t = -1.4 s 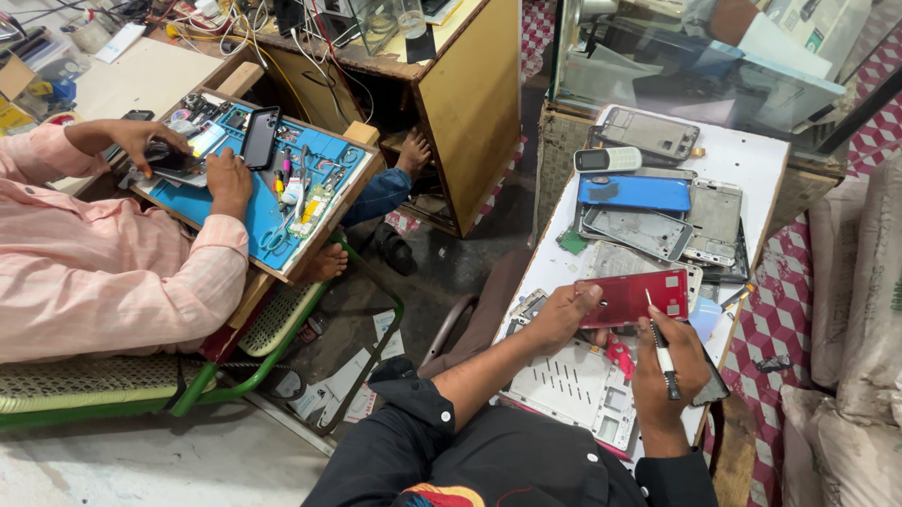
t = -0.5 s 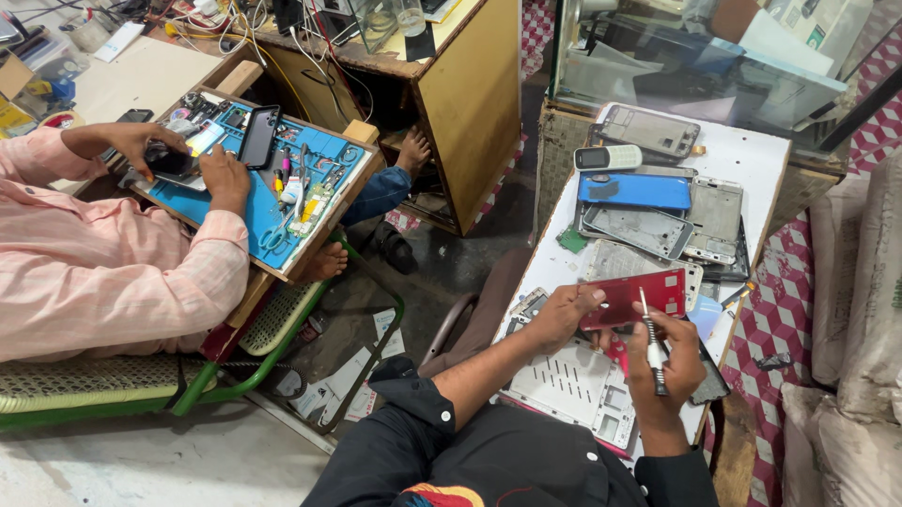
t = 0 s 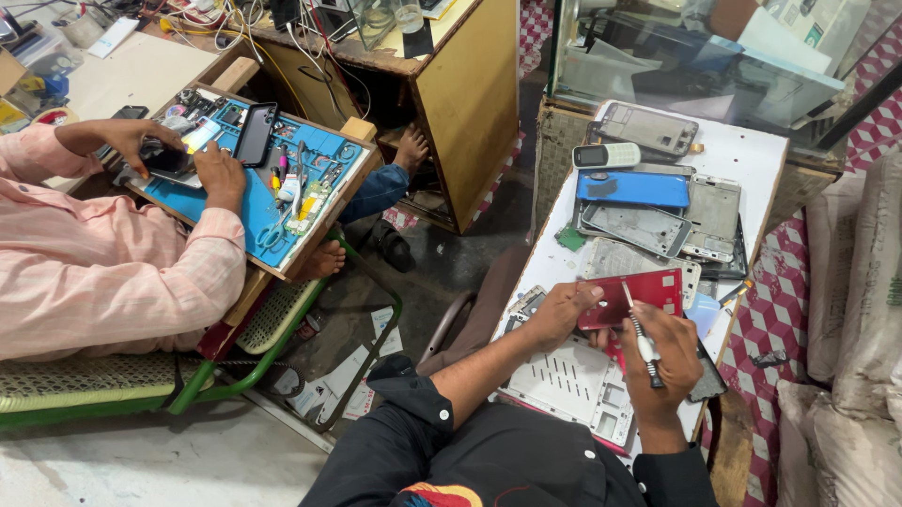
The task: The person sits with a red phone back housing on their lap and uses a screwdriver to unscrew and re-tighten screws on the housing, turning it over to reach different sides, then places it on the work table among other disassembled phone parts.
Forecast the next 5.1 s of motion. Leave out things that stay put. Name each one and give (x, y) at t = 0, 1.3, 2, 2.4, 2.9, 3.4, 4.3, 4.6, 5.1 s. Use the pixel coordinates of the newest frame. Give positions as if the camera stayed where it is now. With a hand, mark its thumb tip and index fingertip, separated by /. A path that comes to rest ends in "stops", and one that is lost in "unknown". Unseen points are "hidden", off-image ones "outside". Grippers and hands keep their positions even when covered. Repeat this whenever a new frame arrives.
red phone back housing: (629, 299) (630, 305) (622, 318) (626, 320) (628, 317) (631, 306) stops
silver and black screwdriver: (644, 342) (636, 351) (640, 357) (632, 358) (670, 354) (664, 344) stops
left hand: (596, 290)/(611, 314) (596, 293)/(611, 312) (589, 307)/(597, 331) (597, 306)/(610, 326) (600, 307)/(602, 326) (605, 299)/(621, 308) (603, 294)/(616, 312) stops
right hand: (629, 322)/(637, 309) (620, 325)/(629, 316) (626, 337)/(635, 325) (619, 337)/(628, 328) (650, 328)/(661, 319) (647, 319)/(659, 307) (636, 320)/(648, 308) (637, 321)/(648, 309) (644, 322)/(652, 308)

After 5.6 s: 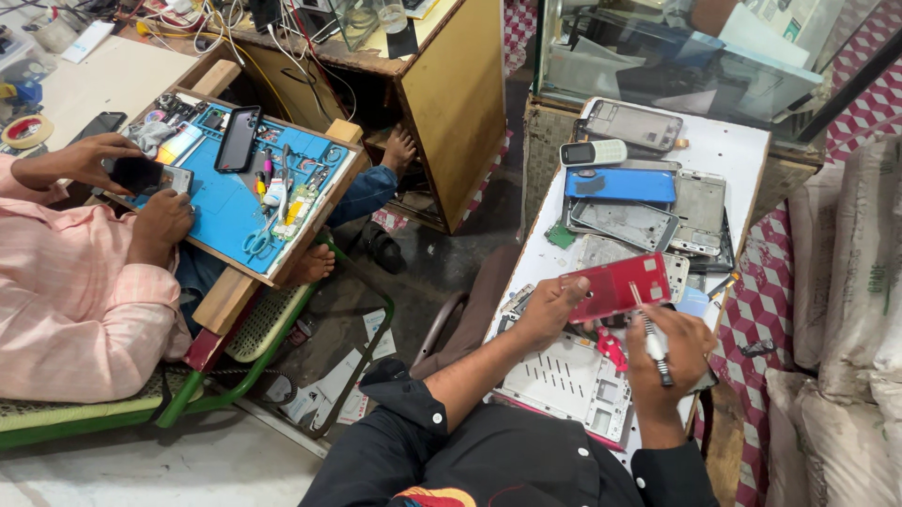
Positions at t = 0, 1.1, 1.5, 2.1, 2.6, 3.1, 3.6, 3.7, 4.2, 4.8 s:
red phone back housing: (616, 287) (603, 289) (597, 291) (604, 289) (614, 276) (618, 274) (619, 273) (619, 274) (611, 266) (613, 269)
silver and black screwdriver: (654, 342) (647, 372) (637, 374) (635, 367) (648, 346) (646, 352) (655, 349) (658, 346) (645, 346) (649, 346)
left hand: (584, 281)/(603, 293) (562, 284)/(577, 305) (555, 283)/(572, 299) (579, 297)/(576, 307) (576, 273)/(598, 285) (595, 284)/(607, 289) (593, 284)/(611, 285) (592, 283)/(612, 283) stops
right hand: (633, 318)/(643, 306) (630, 339)/(634, 335) (619, 343)/(624, 339) (619, 337)/(623, 333) (632, 322)/(637, 317) (632, 322)/(637, 317) (636, 319)/(641, 311) (640, 317)/(645, 311) (629, 319)/(633, 310) (632, 317)/(638, 309)

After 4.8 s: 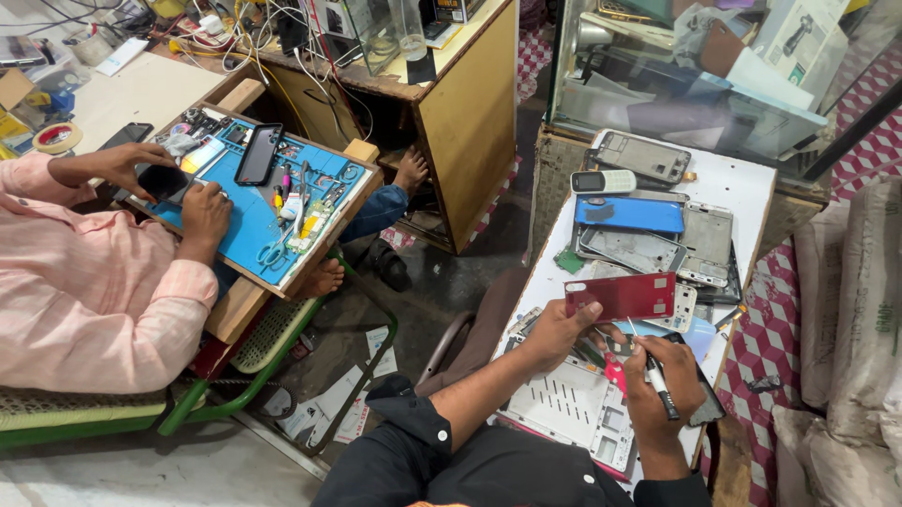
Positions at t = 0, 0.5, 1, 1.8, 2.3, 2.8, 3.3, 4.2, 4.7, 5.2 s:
left hand: (596, 304)/(617, 312) (592, 303)/(600, 322) (594, 305)/(604, 317) (594, 304)/(604, 319) (592, 303)/(605, 317) (592, 302)/(604, 317) (591, 299)/(603, 314) stops

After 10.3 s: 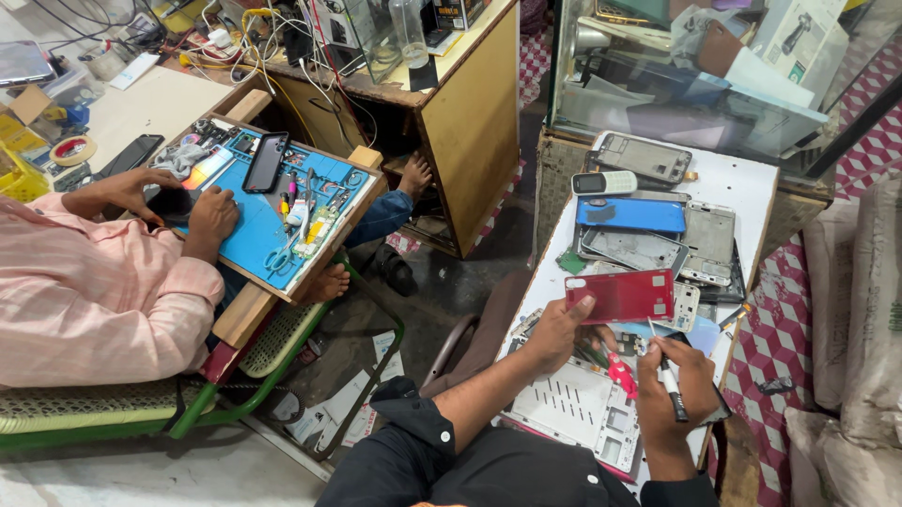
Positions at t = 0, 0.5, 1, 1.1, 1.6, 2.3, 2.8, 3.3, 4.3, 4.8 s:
silver and black screwdriver: (667, 376) (656, 376) (664, 376) (645, 376) (663, 373) (651, 376) (666, 377) (637, 377) (643, 376) (661, 375)
right hand: (652, 345)/(657, 341) (637, 349)/(646, 342) (646, 346)/(651, 342) (632, 347)/(636, 343) (641, 344)/(646, 338) (635, 349)/(638, 342) (644, 347)/(648, 342) (625, 351)/(628, 346) (628, 351)/(632, 345) (640, 345)/(644, 340)

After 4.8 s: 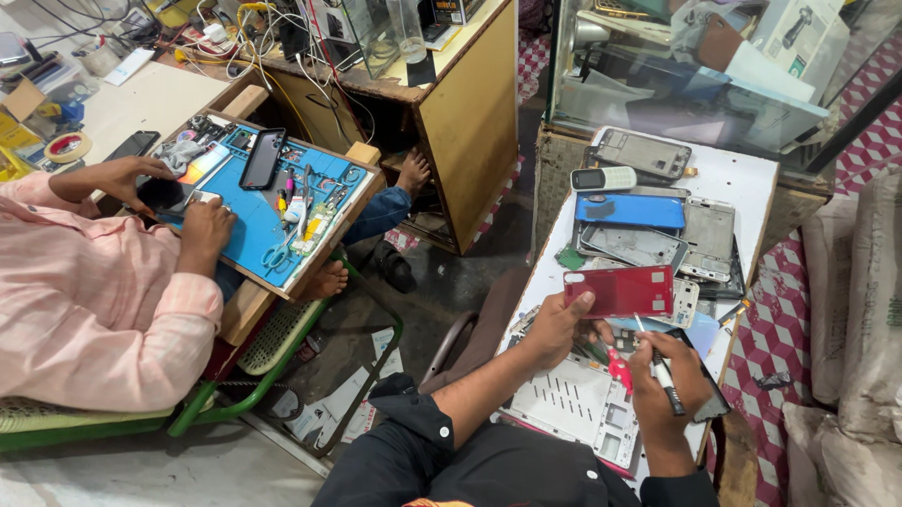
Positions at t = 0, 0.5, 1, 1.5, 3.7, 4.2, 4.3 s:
silver and black screwdriver: (660, 370) (641, 370) (654, 370) (636, 371) hidden hidden hidden
left hand: (587, 292)/(609, 306) (587, 292)/(608, 305) (587, 289)/(609, 303) (589, 293)/(609, 305) (430, 396)/(421, 406) (444, 398)/(417, 407) (444, 399)/(418, 406)

